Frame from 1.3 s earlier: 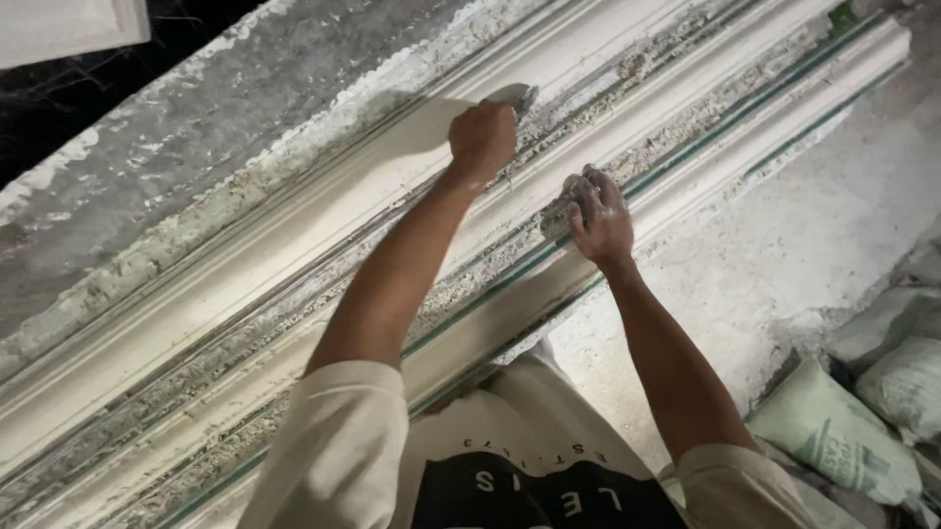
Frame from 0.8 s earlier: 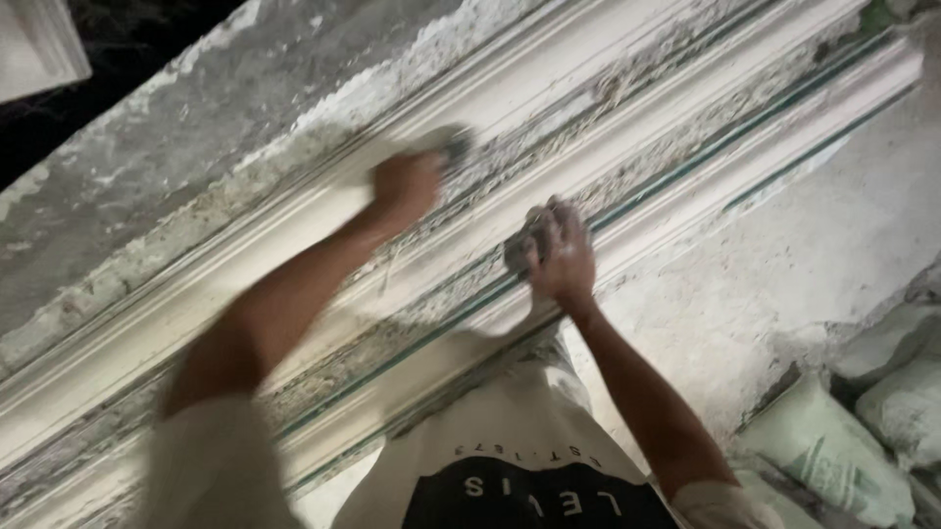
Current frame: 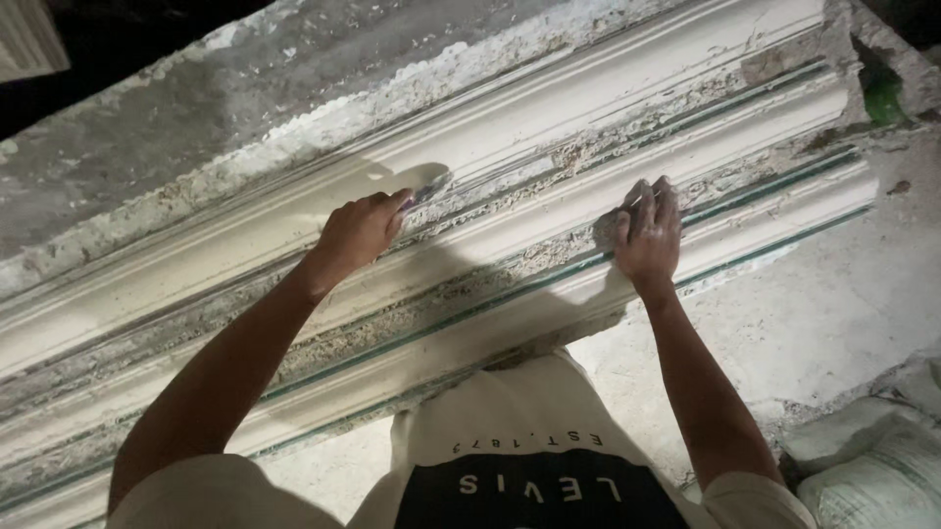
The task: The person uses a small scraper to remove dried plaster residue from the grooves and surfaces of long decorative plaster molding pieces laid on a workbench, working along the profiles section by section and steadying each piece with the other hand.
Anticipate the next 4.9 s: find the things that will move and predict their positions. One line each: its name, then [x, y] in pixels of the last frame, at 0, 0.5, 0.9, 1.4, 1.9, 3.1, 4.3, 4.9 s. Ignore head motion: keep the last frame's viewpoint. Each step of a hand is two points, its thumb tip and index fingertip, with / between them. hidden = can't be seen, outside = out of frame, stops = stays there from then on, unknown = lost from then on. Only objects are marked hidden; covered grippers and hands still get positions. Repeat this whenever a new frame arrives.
small metal scraper: [423, 194] [497, 156] [491, 154] [517, 143] [538, 137] [537, 135] [579, 123] [428, 323]
left hand: [396, 218]/[407, 192] [471, 175]/[481, 162] [472, 163]/[471, 166] [501, 157]/[497, 163] [503, 161]/[507, 158] [520, 158]/[527, 144] [565, 134]/[574, 117] [436, 333]/[421, 310]
right hand: [620, 212]/[647, 181] [614, 219]/[648, 183] [603, 220]/[648, 182] [602, 219]/[649, 182] [603, 219]/[649, 185] [606, 218]/[647, 183] [608, 213]/[646, 179] [595, 222]/[607, 192]

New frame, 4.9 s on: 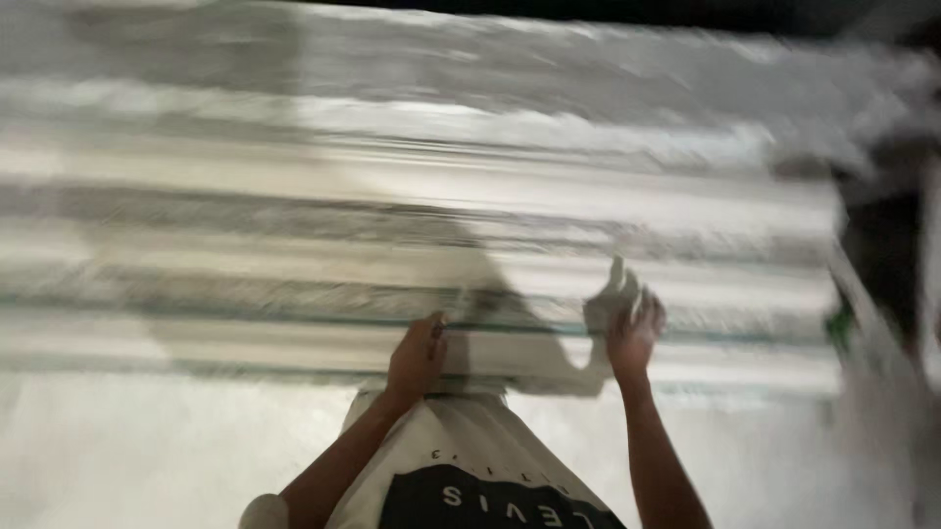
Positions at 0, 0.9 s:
small metal scraper: [440, 326] [62, 434]
left hand: [442, 339]/[439, 312] [73, 448]/[97, 443]
right hand: [613, 308]/[635, 288] [139, 316]/[162, 317]

